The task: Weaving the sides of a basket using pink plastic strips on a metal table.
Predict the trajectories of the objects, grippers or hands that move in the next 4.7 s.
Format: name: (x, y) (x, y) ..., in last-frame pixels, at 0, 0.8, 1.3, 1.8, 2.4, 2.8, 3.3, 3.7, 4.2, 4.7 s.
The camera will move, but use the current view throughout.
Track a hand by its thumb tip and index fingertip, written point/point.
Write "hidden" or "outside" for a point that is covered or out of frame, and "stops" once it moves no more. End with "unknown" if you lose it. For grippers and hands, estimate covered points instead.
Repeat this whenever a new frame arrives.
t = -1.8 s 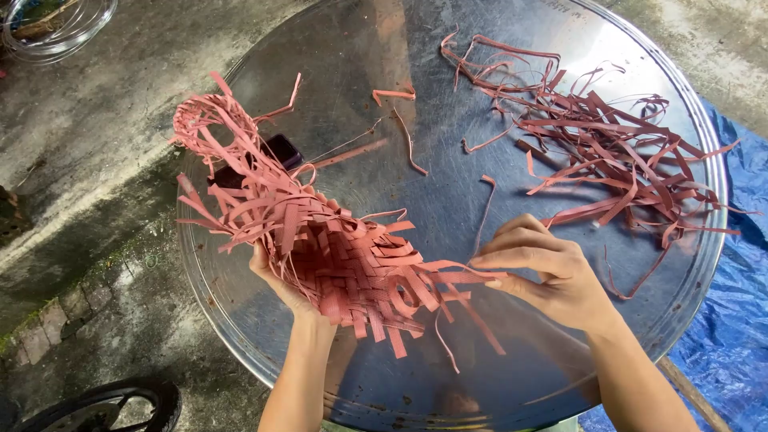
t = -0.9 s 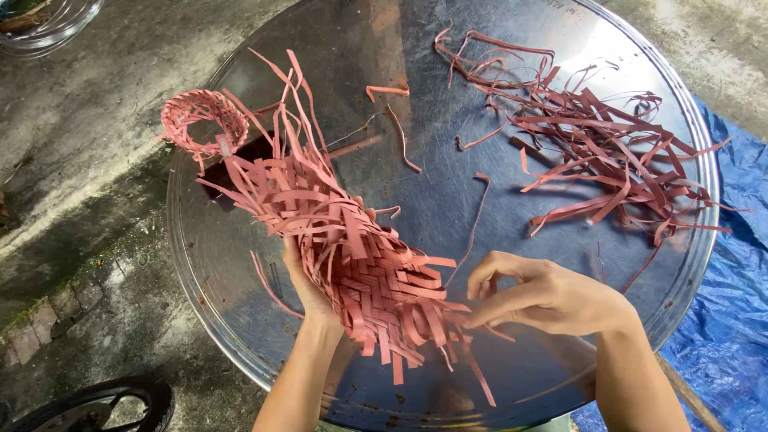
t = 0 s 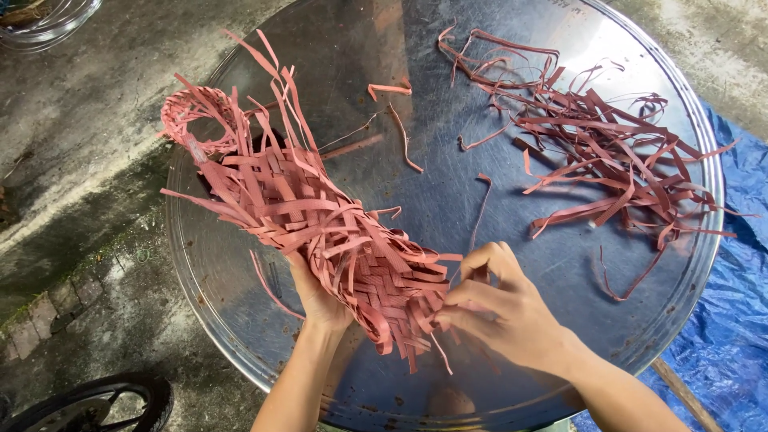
partly woven pink plastic basket: (326, 240) (308, 238) (305, 247) (305, 247) (301, 256) (300, 256) (300, 264) (308, 252) (303, 247) (314, 244)
left hand: (269, 247)/(312, 196) (276, 262)/(319, 210) (284, 270)/(324, 217) (284, 281)/(321, 226) (285, 289)/(318, 234) (281, 290)/(315, 236) (288, 298)/(318, 243) (285, 300)/(315, 245) (270, 289)/(298, 234) (273, 282)/(300, 230)
right hand: (439, 314)/(448, 309) (427, 290)/(436, 295) (420, 294)/(439, 295) (428, 300)/(439, 304) (425, 302)/(431, 303) (423, 299)/(429, 300) (423, 293)/(415, 283) (433, 306)/(419, 285) (419, 298)/(437, 303) (413, 312)/(431, 282)

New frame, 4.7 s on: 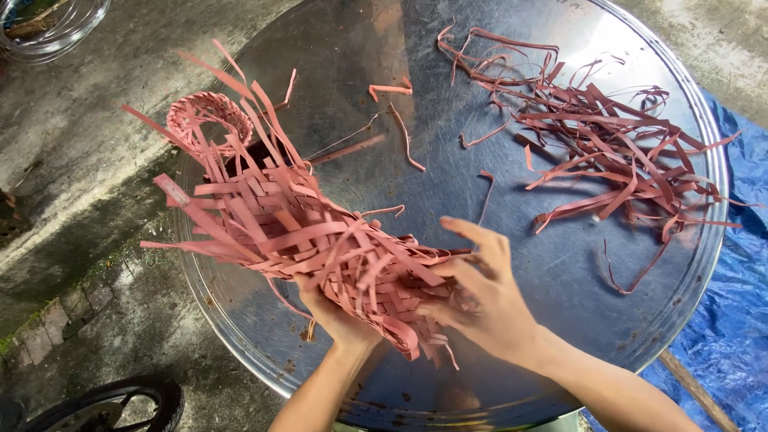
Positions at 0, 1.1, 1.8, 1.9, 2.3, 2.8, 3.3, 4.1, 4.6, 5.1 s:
partly woven pink plastic basket: (318, 246) (299, 249) (311, 242) (312, 241) (301, 250) (302, 225) (272, 228) (281, 219) (284, 219) (296, 214)
left hand: (279, 284)/(305, 232) (233, 272)/(256, 223) (249, 275)/(268, 226) (246, 273)/(265, 225) (233, 273)/(250, 226) (248, 241)/(264, 204) (256, 242)/(267, 199) (274, 232)/(271, 205) (269, 227)/(281, 202) (297, 226)/(292, 205)
right hand: (417, 311)/(435, 281) (462, 291)/(446, 280) (441, 316)/(433, 308) (442, 309)/(433, 299) (460, 279)/(442, 263) (440, 287)/(427, 278) (447, 266)/(437, 261) (462, 234)/(455, 228) (473, 239)/(470, 234) (487, 225)/(486, 226)

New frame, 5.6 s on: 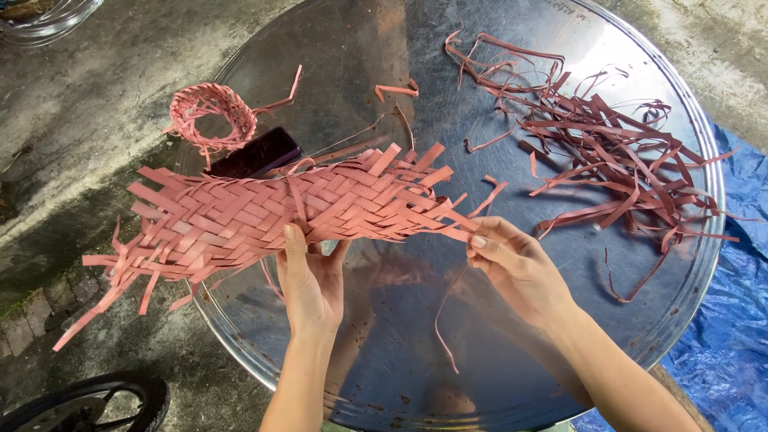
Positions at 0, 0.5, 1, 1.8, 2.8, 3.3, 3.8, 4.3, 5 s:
partly woven pink plastic basket: (290, 211) (301, 207) (314, 208) (317, 209) (312, 208) (303, 210) (313, 211) (343, 218) (347, 215)
left hand: (289, 230)/(286, 211) (301, 232)/(306, 212) (315, 232)/(321, 215) (320, 223)/(323, 236) (309, 226)/(315, 217) (301, 228)/(307, 216) (329, 233)/(305, 212) (387, 250)/(334, 213) (380, 271)/(347, 239)
right hand: (474, 244)/(466, 230) (492, 248)/(483, 247) (493, 266)/(486, 271) (492, 291)/(463, 287) (498, 286)/(488, 270) (506, 274)/(495, 267) (502, 277)/(496, 267) (498, 267)/(485, 274) (483, 272)/(478, 263)

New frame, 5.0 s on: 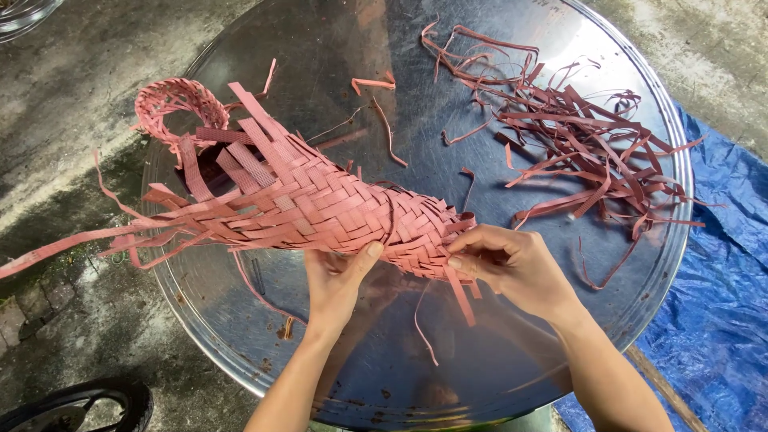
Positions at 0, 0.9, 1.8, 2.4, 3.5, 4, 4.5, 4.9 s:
partly woven pink plastic basket: (322, 209) (314, 211) (326, 238) (329, 249) (336, 234) (338, 244) (325, 225) (335, 226)
left hand: (359, 265)/(325, 234) (349, 248)/(299, 220) (370, 260)/(309, 232) (379, 269)/(322, 235) (376, 247)/(324, 223) (377, 264)/(319, 236) (357, 249)/(320, 228) (361, 248)/(325, 226)
right hand: (456, 262)/(451, 252) (463, 267)/(453, 262) (472, 250)/(494, 248) (467, 249)/(493, 248) (480, 240)/(494, 249) (480, 236)/(505, 246) (489, 229)/(493, 234) (477, 231)/(489, 238)

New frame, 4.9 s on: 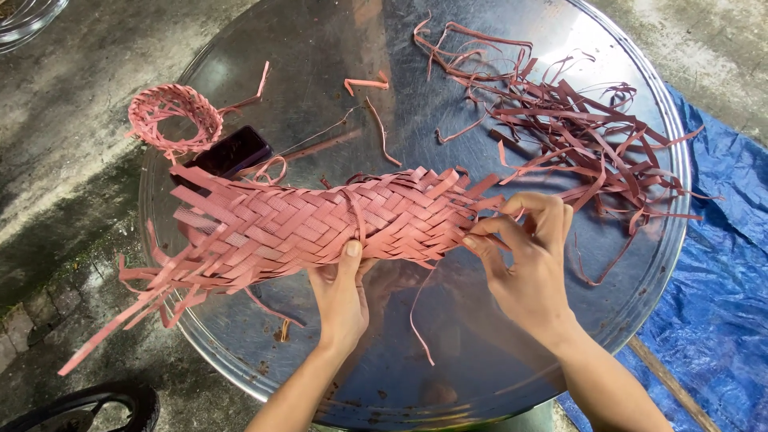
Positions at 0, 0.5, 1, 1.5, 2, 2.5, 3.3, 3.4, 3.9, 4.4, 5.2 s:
partly woven pink plastic basket: (326, 227) (328, 223) (287, 207) (281, 207) (297, 205) (335, 199) (338, 224) (334, 228) (321, 227) (312, 218) (311, 222)
left hand: (354, 248)/(319, 227) (351, 247)/(332, 229) (294, 231)/(287, 220) (293, 226)/(281, 210) (296, 225)/(306, 214) (324, 232)/(337, 209) (279, 213)/(335, 196) (280, 214)/(335, 200) (293, 217)/(312, 208) (292, 214)/(288, 224) (277, 218)/(298, 210)
right hand: (467, 229)/(479, 236) (468, 221)/(478, 228) (480, 227)/(490, 205) (454, 262)/(435, 261) (451, 281)/(440, 283) (526, 239)/(522, 233) (500, 283)/(489, 261) (500, 276)/(481, 269) (443, 282)/(442, 278) (429, 266)/(430, 256) (432, 262)/(438, 252)

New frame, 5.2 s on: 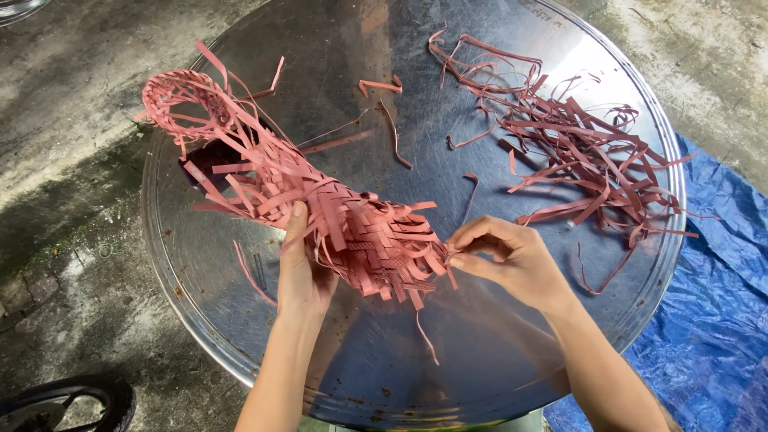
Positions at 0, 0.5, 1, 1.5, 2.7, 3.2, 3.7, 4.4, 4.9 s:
left hand: (298, 210)/(315, 204) (310, 205)/(311, 211) (319, 213)/(317, 220) (322, 219)/(308, 220) (308, 217)/(310, 219) (295, 211)/(328, 206) (312, 213)/(330, 210) (316, 214)/(310, 218) (329, 223)/(313, 219)
right hand: (450, 262)/(456, 252) (455, 265)/(462, 262) (461, 247)/(464, 260) (452, 256)/(453, 255) (455, 255)/(454, 254) (472, 257)/(473, 259) (458, 263)/(465, 262) (458, 265)/(464, 269) (463, 257)/(474, 267)

